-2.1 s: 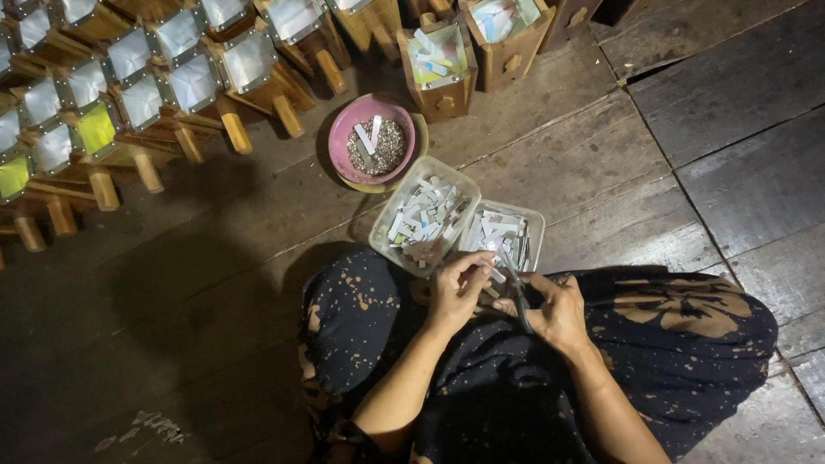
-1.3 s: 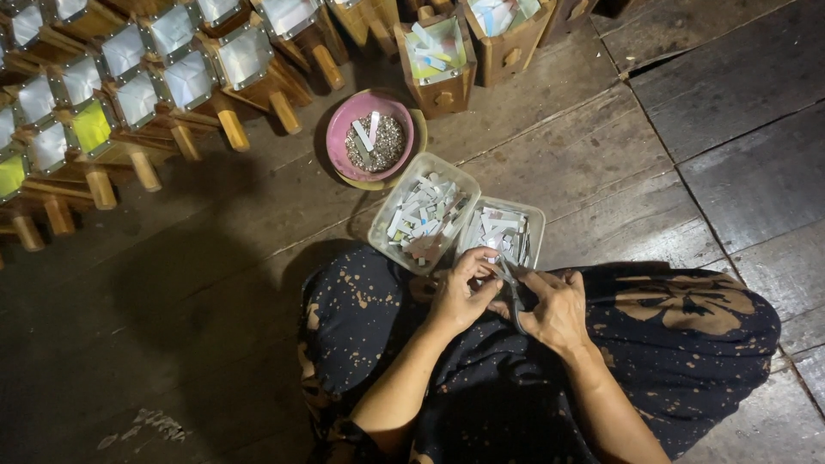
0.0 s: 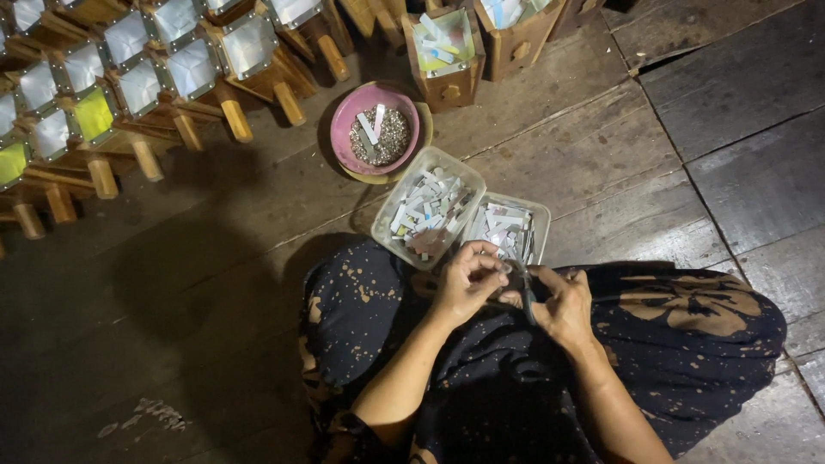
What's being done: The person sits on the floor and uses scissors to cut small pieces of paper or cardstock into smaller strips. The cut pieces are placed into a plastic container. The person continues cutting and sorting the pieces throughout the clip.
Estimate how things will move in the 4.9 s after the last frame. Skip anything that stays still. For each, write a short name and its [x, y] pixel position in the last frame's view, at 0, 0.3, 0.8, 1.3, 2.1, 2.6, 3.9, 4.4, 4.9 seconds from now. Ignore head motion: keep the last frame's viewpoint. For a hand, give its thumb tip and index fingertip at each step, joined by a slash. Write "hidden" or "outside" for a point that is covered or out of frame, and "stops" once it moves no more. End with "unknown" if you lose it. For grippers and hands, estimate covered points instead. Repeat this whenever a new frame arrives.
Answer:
dark metal scissors: [525, 286] [517, 283] [514, 288] [515, 290] [530, 287] [543, 279] [533, 286] [525, 291] [525, 291]
small pale strip: [500, 266] [494, 260] [492, 260] [491, 261] [431, 249] hidden hidden hidden hidden
left hand: [505, 277]/[497, 252] [499, 277]/[495, 256] [499, 282]/[498, 257] [500, 283]/[497, 259] [447, 242]/[454, 236] [492, 275]/[497, 274] [491, 264]/[488, 257] [487, 274]/[478, 245] [493, 271]/[489, 264]

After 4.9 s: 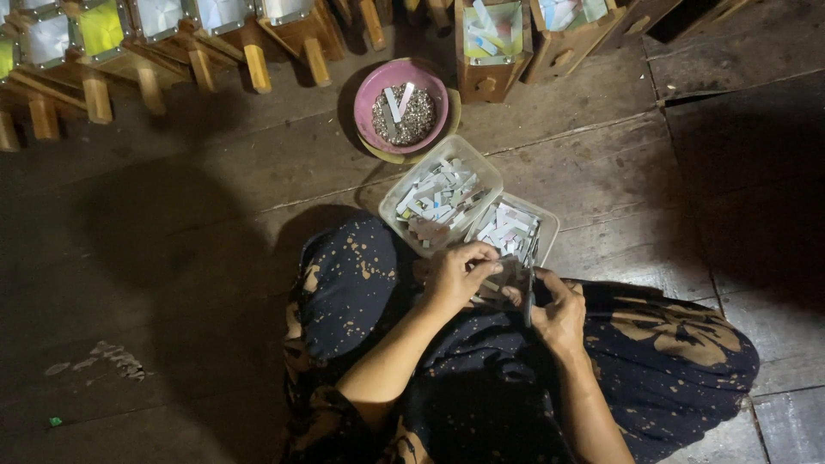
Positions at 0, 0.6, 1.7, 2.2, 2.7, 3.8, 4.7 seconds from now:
small pale strip: [487, 264] [488, 264] [500, 271] [503, 278] [503, 275] [503, 269] [500, 263]
left hand: [503, 266]/[500, 258] [501, 261]/[505, 253] [502, 278]/[505, 259] [507, 286]/[505, 266] [506, 284]/[504, 266] [507, 281]/[504, 261] [502, 288]/[506, 263]
right hand: [503, 300]/[523, 281] [508, 293]/[522, 279] [522, 301]/[516, 285] [512, 310]/[516, 286] [496, 312]/[517, 290] [505, 306]/[521, 288] [497, 315]/[518, 287]

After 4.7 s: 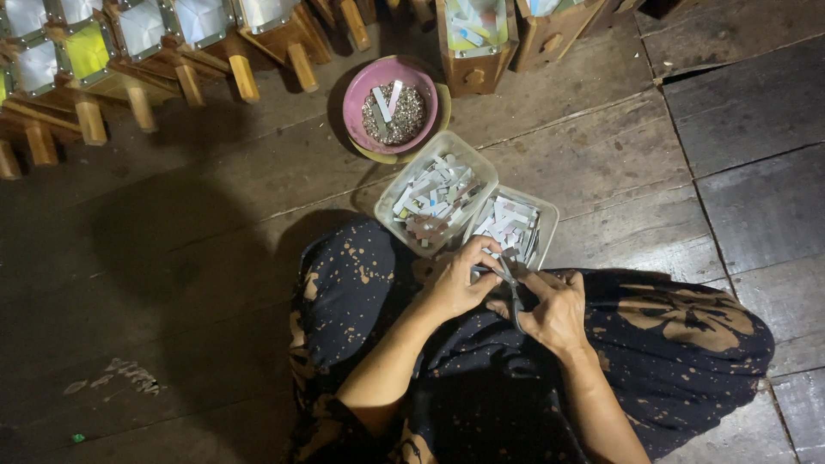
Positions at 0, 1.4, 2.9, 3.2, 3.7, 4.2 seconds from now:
right hand: [495, 309]/[515, 279] [500, 302]/[520, 277] [509, 299]/[523, 274] [500, 310]/[516, 278] [513, 309]/[517, 281] [518, 312]/[517, 281]

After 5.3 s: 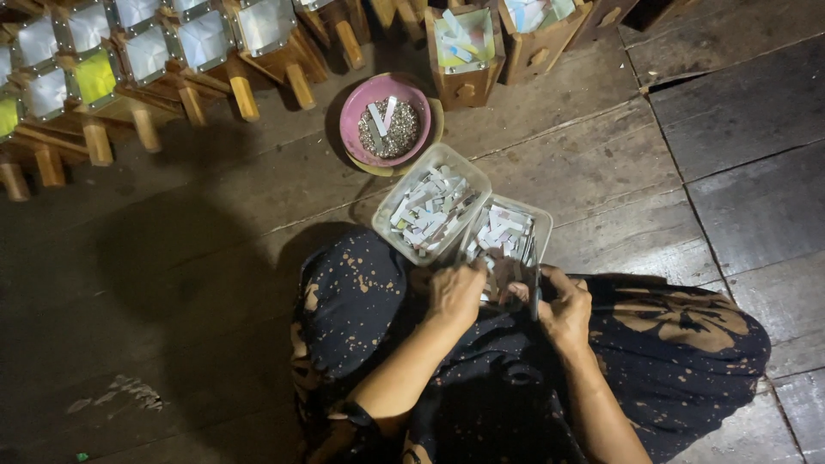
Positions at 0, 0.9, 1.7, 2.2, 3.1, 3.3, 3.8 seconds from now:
dark metal scissors: [536, 286] [513, 292] stops
left hand: [475, 288]/[479, 277] [510, 286]/[509, 273] [510, 291]/[510, 279] [508, 292]/[506, 283] [498, 283]/[494, 259] stops
right hand: [513, 293]/[531, 278] [506, 309]/[518, 290] [511, 315]/[517, 294] [515, 314]/[518, 289] [497, 316]/[514, 287] [499, 315]/[513, 285] [505, 316]/[512, 291]

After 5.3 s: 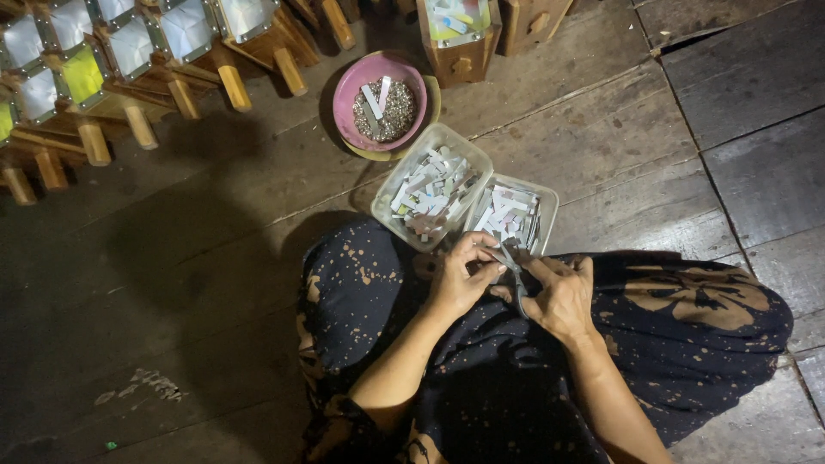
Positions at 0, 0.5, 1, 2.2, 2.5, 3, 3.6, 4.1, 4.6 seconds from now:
dark metal scissors: [516, 272] [517, 273] [519, 271] [518, 272] [539, 274] [545, 274] [548, 275] [556, 277] [560, 288]
small pale strip: [492, 251] [494, 251] [489, 244] [493, 247] [454, 232] hidden hidden hidden hidden
left hand: [502, 267]/[497, 246] [505, 267]/[497, 246] [502, 261]/[493, 240] [502, 268]/[496, 244] [461, 230]/[468, 219] [514, 254]/[511, 255] [507, 274]/[508, 266] [507, 270]/[507, 276] [496, 275]/[491, 266]
right hand: [507, 295]/[520, 272] [514, 295]/[519, 266] [502, 295]/[516, 263] [517, 295]/[518, 267] [520, 279]/[538, 259] [522, 278]/[543, 260] [515, 279]/[535, 259] [529, 287]/[542, 281] [526, 289]/[542, 268]

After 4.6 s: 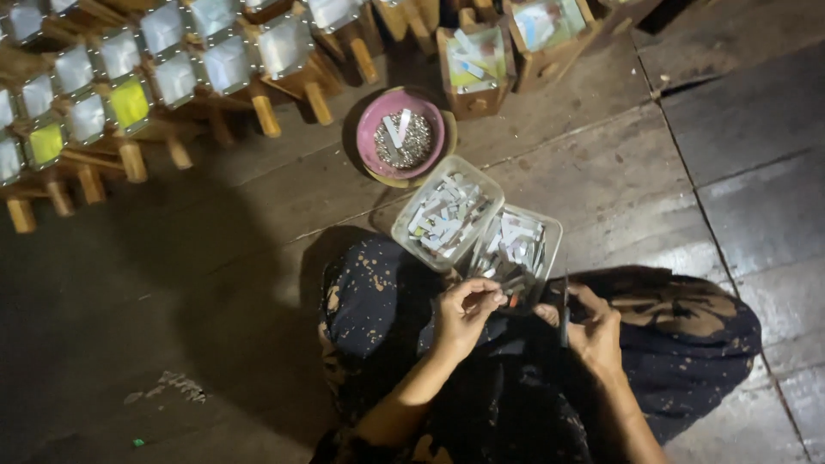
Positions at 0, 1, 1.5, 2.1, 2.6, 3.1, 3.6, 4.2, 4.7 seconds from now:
dark metal scissors: [565, 309] [524, 320] [525, 320] [529, 315] [526, 322] [523, 320] [522, 319] [530, 311] [523, 309]
left hand: [502, 296]/[498, 286] [517, 307]/[507, 288] [517, 307]/[505, 290] [515, 307]/[498, 282] [511, 307]/[501, 287] [509, 310]/[501, 292] [510, 309]/[501, 292] [501, 290]/[492, 281] [510, 300]/[501, 277]
right hand: [532, 309]/[547, 290] [517, 344]/[530, 313] [516, 338]/[529, 313] [515, 339]/[526, 316] [519, 343]/[529, 315] [520, 340]/[526, 314] [521, 338]/[523, 316] [516, 332]/[525, 302] [526, 332]/[525, 307]

